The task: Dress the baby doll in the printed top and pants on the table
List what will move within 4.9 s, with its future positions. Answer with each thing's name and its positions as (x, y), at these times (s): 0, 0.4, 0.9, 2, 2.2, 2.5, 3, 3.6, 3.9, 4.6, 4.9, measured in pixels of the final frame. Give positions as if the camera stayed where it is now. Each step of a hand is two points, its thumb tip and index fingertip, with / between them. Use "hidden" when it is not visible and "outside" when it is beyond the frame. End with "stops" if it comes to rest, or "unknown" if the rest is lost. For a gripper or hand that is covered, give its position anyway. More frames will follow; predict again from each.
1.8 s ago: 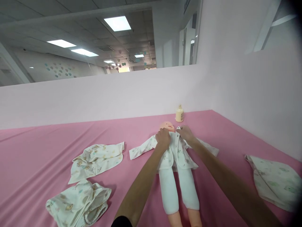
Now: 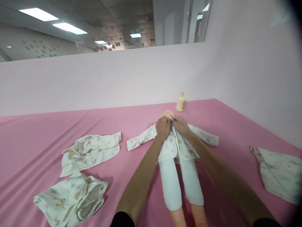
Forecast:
right hand: (171, 120)/(174, 124) (171, 120)/(174, 124) (170, 121)/(172, 125) (172, 122)/(166, 122) (171, 124)/(168, 126) (170, 124)/(169, 127) (171, 129)/(172, 124) (182, 126)/(186, 123) (183, 127)/(187, 123) (183, 126)/(188, 122) (180, 122)/(184, 122)

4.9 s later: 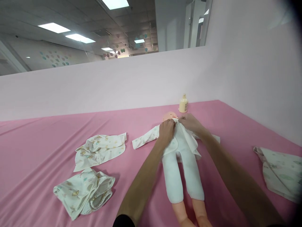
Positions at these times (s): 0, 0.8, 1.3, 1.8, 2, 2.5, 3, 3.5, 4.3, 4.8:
left hand: (173, 124)/(173, 126) (171, 124)/(170, 128) (170, 126)/(169, 127) (171, 122)/(170, 125) (171, 121)/(170, 125) (171, 122)/(169, 126) (172, 125)/(173, 127) (171, 141)/(171, 137) (168, 134)/(172, 129) (162, 136)/(161, 135)
right hand: (181, 122)/(185, 122) (178, 124)/(181, 128) (175, 125)/(170, 128) (174, 124)/(170, 119) (174, 125)/(171, 117) (175, 124)/(171, 126) unknown

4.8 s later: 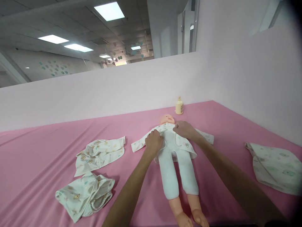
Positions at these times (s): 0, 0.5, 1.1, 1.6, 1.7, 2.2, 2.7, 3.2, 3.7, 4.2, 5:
white printed baby top: (176, 139) (176, 139) (176, 139) (176, 139) (176, 139) (177, 136) (175, 137) (172, 139) (172, 140) stops
left hand: (159, 137)/(158, 137) (156, 139)/(156, 138) (153, 137)/(154, 139) (162, 136)/(156, 137) (161, 134)/(157, 136) (162, 133)/(164, 137) (165, 132)/(166, 133) (167, 132)/(166, 140) (166, 135)/(167, 140) (163, 131)/(164, 138) (163, 132)/(162, 137)
right hand: (177, 131)/(180, 131) (177, 131)/(180, 131) (177, 131)/(180, 129) (178, 130)/(181, 128) (178, 130)/(181, 128) (185, 134)/(188, 129) (181, 133)/(186, 131) (173, 133)/(177, 134) (168, 132)/(172, 136) (164, 130)/(165, 132) (170, 136)/(166, 138)

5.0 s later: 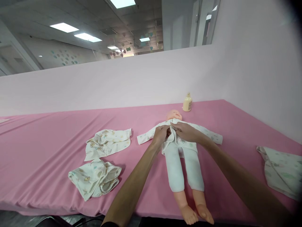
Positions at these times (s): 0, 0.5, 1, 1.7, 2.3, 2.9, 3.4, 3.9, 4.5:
white printed baby top: (177, 137) (177, 137) (177, 133) (181, 135) (180, 133) (183, 130) (177, 131) (151, 141) (151, 141)
white green-printed baby pants: (283, 170) (283, 170) (283, 170) (283, 170) (283, 170) (283, 170) (283, 170) outside (225, 201)
left hand: (171, 126)/(170, 132) (172, 126)/(171, 131) (176, 147)/(175, 134) (161, 140)/(164, 137) (158, 142)/(157, 143) (167, 131)/(166, 132) (159, 139)/(162, 133) (170, 153)/(171, 144) (215, 200)/(215, 195)
right hand: (177, 131)/(173, 133) (177, 128)/(172, 127) (185, 148)/(180, 131) (205, 141)/(201, 142) (200, 144)/(203, 148) (197, 133)/(196, 135) (249, 160)/(248, 153) outside (243, 226)/(227, 186)

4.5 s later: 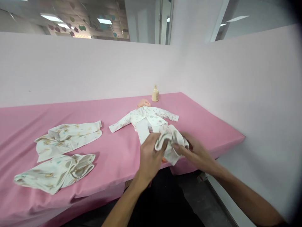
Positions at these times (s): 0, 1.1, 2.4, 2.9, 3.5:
white green-printed baby pants: (171, 141) (153, 107) (152, 119) (154, 122) (146, 123)
left hand: (165, 141)/(166, 140) (152, 71)/(138, 88) (155, 77)/(155, 83) (163, 93)/(154, 96) (173, 122)/(175, 119)
right hand: (176, 147)/(172, 134) (149, 100)/(150, 95) (162, 89)/(160, 99) (161, 96)/(158, 98) (167, 117)/(163, 123)

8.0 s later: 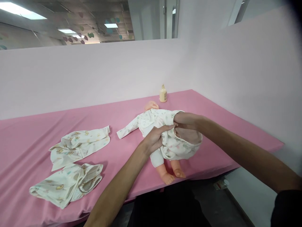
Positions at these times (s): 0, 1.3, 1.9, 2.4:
white green-printed baby pants: (178, 137) (131, 167) (134, 180) (136, 173)
baby doll: (158, 139) (153, 135) (150, 133) (148, 135)
left hand: (173, 126)/(175, 128) (131, 161)/(132, 152) (125, 168)/(131, 156) (130, 156)/(135, 151)

